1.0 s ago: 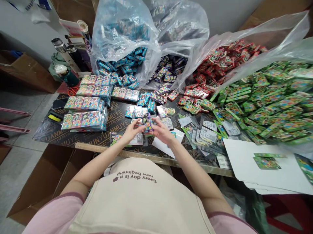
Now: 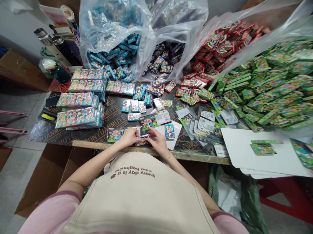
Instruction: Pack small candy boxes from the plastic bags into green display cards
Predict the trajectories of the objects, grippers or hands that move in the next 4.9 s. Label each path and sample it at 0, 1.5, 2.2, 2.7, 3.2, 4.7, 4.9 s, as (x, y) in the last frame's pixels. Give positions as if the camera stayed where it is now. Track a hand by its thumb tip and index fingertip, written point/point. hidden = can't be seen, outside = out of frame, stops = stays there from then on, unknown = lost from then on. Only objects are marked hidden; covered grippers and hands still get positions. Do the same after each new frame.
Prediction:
green display card sleeve: (122, 136) (127, 135) (124, 135) (125, 136) (133, 134) (130, 134) (133, 135)
red candy box: (170, 86) (170, 86) (170, 90) (168, 103) (150, 133) hidden hidden
green candy box: hidden hidden hidden hidden hidden (153, 131) (149, 136)
left hand: (144, 140)/(137, 138) (137, 140)/(146, 128) (139, 142)/(146, 136) (138, 142)/(145, 130) (142, 143)/(141, 118) (140, 143)/(141, 125) (134, 143)/(139, 124)
right hand: (146, 138)/(148, 126) (150, 125)/(150, 113) (170, 98)/(167, 86) (164, 110)/(172, 90) (148, 143)/(148, 122) (153, 137)/(151, 124) (149, 143)/(147, 128)

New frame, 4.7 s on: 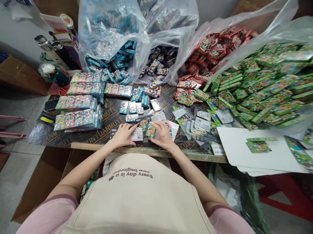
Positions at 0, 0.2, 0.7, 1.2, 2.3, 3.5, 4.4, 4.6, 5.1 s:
green display card sleeve: (128, 135) (131, 135) (139, 128) (140, 132) stops
white sticker sheet: (172, 131) (172, 131) (172, 131) (172, 131) (172, 131) (161, 135) (161, 136) (161, 135) (165, 133)
left hand: (138, 143)/(139, 125) (132, 143)/(136, 125) (136, 120)/(137, 121) (137, 114)/(138, 116) (141, 120)/(140, 121) (140, 120)/(145, 120) (139, 120)/(141, 122) stops
right hand: (150, 137)/(148, 124) (147, 143)/(144, 128) (146, 108)/(147, 104) (146, 114)/(151, 109) (150, 122)/(147, 118) (176, 126)/(173, 128) (176, 121)/(175, 120) (177, 125)/(176, 126) (182, 122)/(183, 122)

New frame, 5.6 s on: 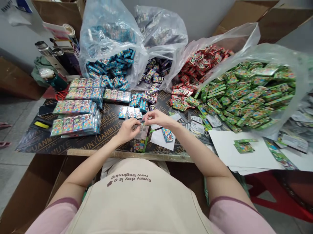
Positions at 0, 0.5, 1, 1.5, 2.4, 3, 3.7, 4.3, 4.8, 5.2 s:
green display card sleeve: (140, 138) (140, 138) (137, 125) (141, 134) (145, 135) (145, 134) (135, 140) (139, 136) (143, 136) (143, 137)
left hand: (139, 126)/(141, 126) (142, 126)/(143, 125) (130, 118)/(129, 114) (140, 130)/(139, 122) (140, 124)/(140, 119) (143, 124)/(141, 121) (145, 129)/(146, 127) (144, 127)/(144, 128) (146, 127)/(144, 129) (147, 130)/(143, 129)
right hand: (144, 124)/(146, 124) (141, 123)/(144, 123) (169, 124)/(169, 123) (169, 124)/(168, 122) (169, 125)/(167, 122) (170, 127)/(167, 129) (147, 127)/(149, 120) (145, 124)/(148, 125) (144, 127)/(148, 126) (144, 126)/(148, 125)

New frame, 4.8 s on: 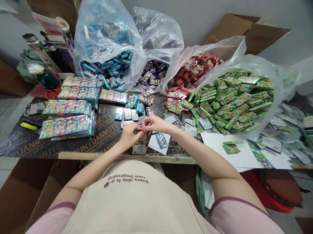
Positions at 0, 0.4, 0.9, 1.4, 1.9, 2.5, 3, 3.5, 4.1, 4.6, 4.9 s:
green display card sleeve: (140, 141) (141, 141) (140, 141) (140, 141) (140, 141) (113, 94) stops
green display card sleeve: (150, 128) (150, 128) (150, 128) (150, 128) (150, 128) (150, 128) (150, 128) (155, 126) (159, 127) stops
white sticker sheet: (158, 143) (158, 143) (158, 143) (158, 143) (158, 143) (158, 143) (157, 139) (167, 131) (163, 145) (166, 147) (167, 143)
left hand: (143, 131)/(141, 132) (144, 133)/(140, 132) (141, 131)/(140, 130) (139, 128)/(140, 127) (144, 129)/(141, 124) (122, 99)/(127, 93) (122, 102)/(125, 90) (158, 133)/(155, 133) (162, 141)/(162, 137) (167, 133)/(159, 136) (165, 134)/(158, 137)
right hand: (141, 130)/(145, 130) (141, 129)/(145, 129) (142, 127)/(145, 128) (142, 128)/(144, 128) (140, 128)/(143, 122) (156, 116)/(155, 118) (169, 129)/(169, 127) (178, 126)/(178, 128) (172, 137)/(174, 125) (177, 135)/(177, 136) (180, 136)/(178, 141)

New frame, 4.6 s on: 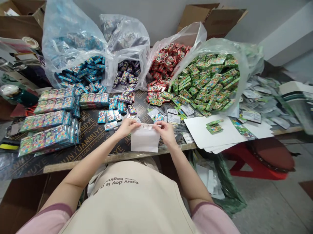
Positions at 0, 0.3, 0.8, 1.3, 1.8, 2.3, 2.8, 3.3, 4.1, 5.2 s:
green display card sleeve: (134, 121) (134, 121) (134, 121) (134, 121) (134, 121) (134, 121) (134, 121) (126, 125) (90, 128) (100, 133)
blue candy box: (159, 118) (159, 118) (159, 118) (159, 118) (159, 118) (160, 119) (156, 125) (145, 123) (142, 125) (142, 125)
white sticker sheet: (145, 138) (147, 135) (148, 137) (151, 138) (151, 138) (145, 132) (150, 132) (148, 133) (125, 130) (125, 130)
left hand: (142, 124)/(137, 130) (142, 127)/(138, 131) (142, 125)/(140, 126) (144, 125)/(140, 125) (141, 125)/(137, 126) (135, 122)/(131, 124) (141, 123)/(140, 124) (123, 125)/(122, 123) (100, 123)/(115, 124) (110, 127)/(112, 132)
right hand: (153, 125)/(154, 126) (156, 125)/(158, 131) (159, 125)/(158, 127) (158, 127)/(159, 127) (157, 127)/(158, 127) (156, 124)/(160, 113) (153, 128)/(160, 117) (142, 125)/(145, 117) (108, 129)/(115, 130) (112, 125)/(114, 124)

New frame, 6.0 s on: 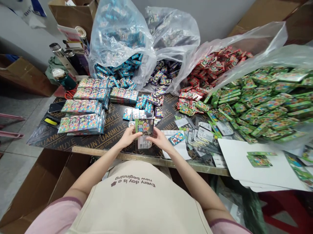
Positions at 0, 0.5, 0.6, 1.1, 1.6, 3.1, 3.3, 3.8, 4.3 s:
green display card sleeve: (144, 133) (146, 138) (146, 139) (147, 141) (147, 142) (132, 138) (133, 138) (132, 136) (134, 139)
blue candy box: (149, 109) (149, 109) (149, 109) (149, 109) (149, 109) (147, 143) (144, 132) (155, 133) (150, 139)
left hand: (144, 134)/(143, 129) (143, 119)/(145, 122) (145, 123)/(145, 121) (146, 126)/(144, 125) (148, 130)/(150, 129) (147, 136)/(148, 130) (145, 137)/(144, 131) (141, 145)/(144, 127) (139, 147)/(143, 128)
right hand: (146, 137)/(146, 128) (155, 120)/(149, 121) (153, 122)/(150, 122) (152, 126)/(151, 125) (156, 128)/(152, 128) (151, 148)/(145, 131) (162, 127)/(167, 114) (153, 140)/(157, 125) (148, 150)/(148, 128)

